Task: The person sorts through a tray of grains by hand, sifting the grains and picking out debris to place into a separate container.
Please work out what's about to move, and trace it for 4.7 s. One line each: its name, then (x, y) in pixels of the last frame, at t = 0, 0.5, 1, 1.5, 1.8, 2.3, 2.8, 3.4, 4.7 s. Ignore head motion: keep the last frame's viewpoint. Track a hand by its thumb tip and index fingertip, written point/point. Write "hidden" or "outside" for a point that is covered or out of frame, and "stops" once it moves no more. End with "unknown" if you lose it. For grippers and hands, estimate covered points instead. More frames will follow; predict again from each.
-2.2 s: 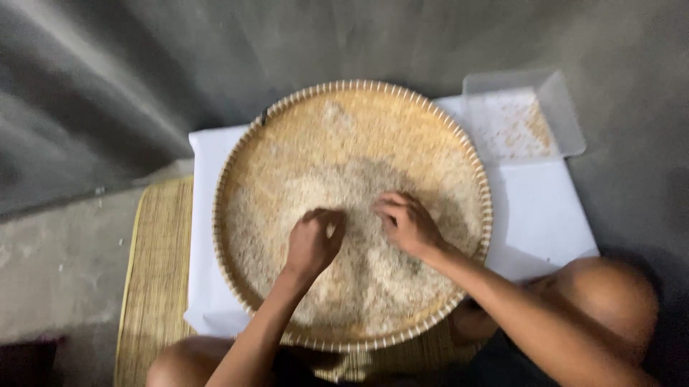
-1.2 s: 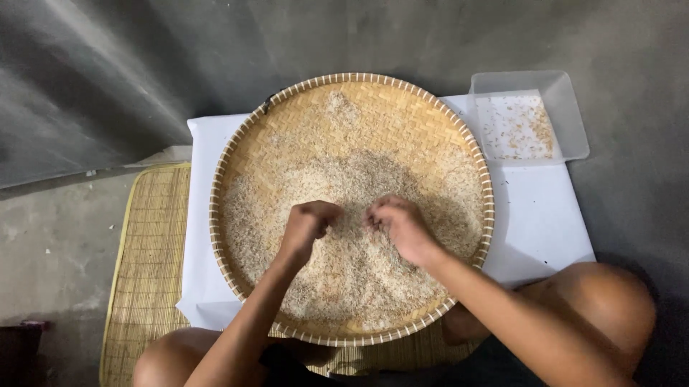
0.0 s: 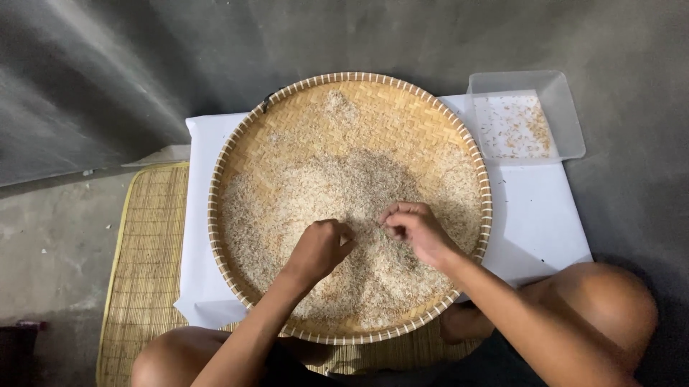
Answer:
left hand: (351, 245)/(352, 242) (333, 223)/(341, 225) (353, 246)/(358, 243) (336, 214)/(344, 217) (362, 238)/(365, 232) (347, 216)/(353, 213) (343, 244)/(338, 241) (317, 211)/(324, 210) (343, 217)/(344, 215)
right hand: (389, 221)/(382, 220) (375, 235)/(373, 234) (385, 238)/(376, 239) (371, 236)/(370, 235) (389, 229)/(382, 224) (371, 239)/(369, 233) (374, 241)/(363, 238) (374, 223)/(369, 223) (387, 209)/(380, 207)

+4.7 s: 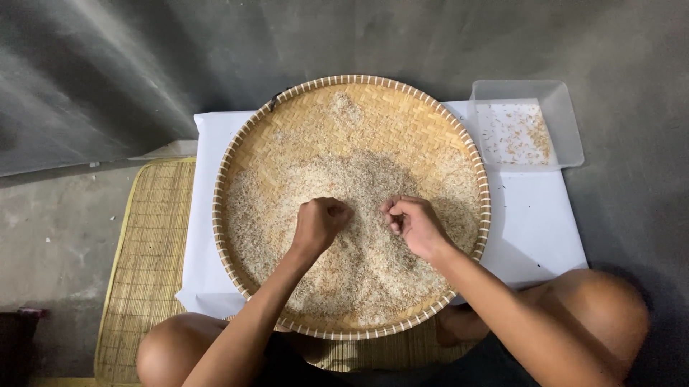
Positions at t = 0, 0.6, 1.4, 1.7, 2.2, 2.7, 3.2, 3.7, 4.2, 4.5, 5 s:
left hand: (349, 215)/(349, 213) (325, 200)/(331, 204) (318, 208)/(325, 210) (345, 230)/(345, 225) (333, 211)/(340, 212) (340, 218)/(338, 212) (328, 200)/(338, 202) (358, 236)/(361, 232) (351, 232)/(352, 230) (356, 248)/(356, 246) (331, 211)/(340, 210)
right hand: (393, 208)/(385, 206) (368, 241)/(367, 237) (393, 217)/(387, 209) (386, 230)/(374, 226) (371, 233)/(370, 230) (391, 215)/(380, 213) (381, 224)/(380, 220) (386, 224)/(377, 221) (389, 216)/(385, 214) (388, 225)/(381, 224) (360, 260)/(361, 259)

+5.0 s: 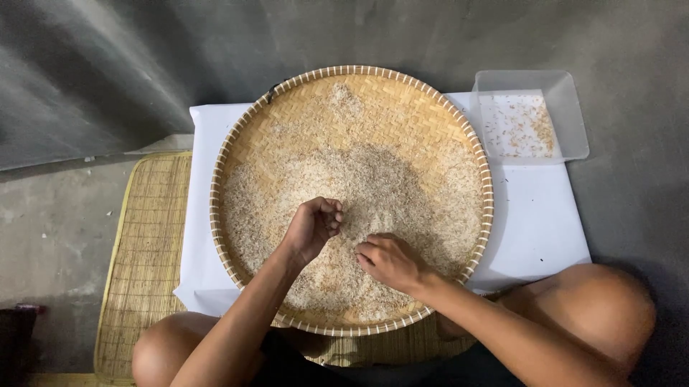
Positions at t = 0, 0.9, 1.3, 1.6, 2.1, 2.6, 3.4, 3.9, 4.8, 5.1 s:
left hand: (332, 206)/(340, 205) (344, 210)/(343, 204) (322, 194)/(331, 191) (330, 183)/(331, 185) (316, 175)/(321, 175) (321, 200)/(315, 198) (302, 182)/(306, 182) (315, 179)/(320, 179) (326, 186)/(335, 188) (330, 190)/(339, 191)
right hand: (361, 255)/(362, 254) (395, 219)/(385, 217) (379, 212)/(379, 208) (409, 195)/(405, 192) (405, 201)/(400, 194) (401, 204)/(392, 196) (397, 205)/(388, 195) (386, 210)/(374, 204) (372, 227)/(368, 223) (369, 229)/(367, 227)

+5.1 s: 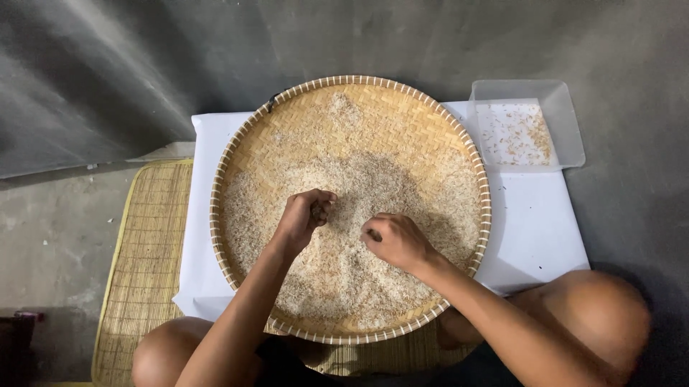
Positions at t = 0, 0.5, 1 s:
left hand: (327, 197)/(336, 197) (356, 242)/(358, 237) (329, 202)/(339, 201)
right hand: (365, 234)/(363, 233) (382, 228)/(373, 225) (374, 250)/(374, 248)

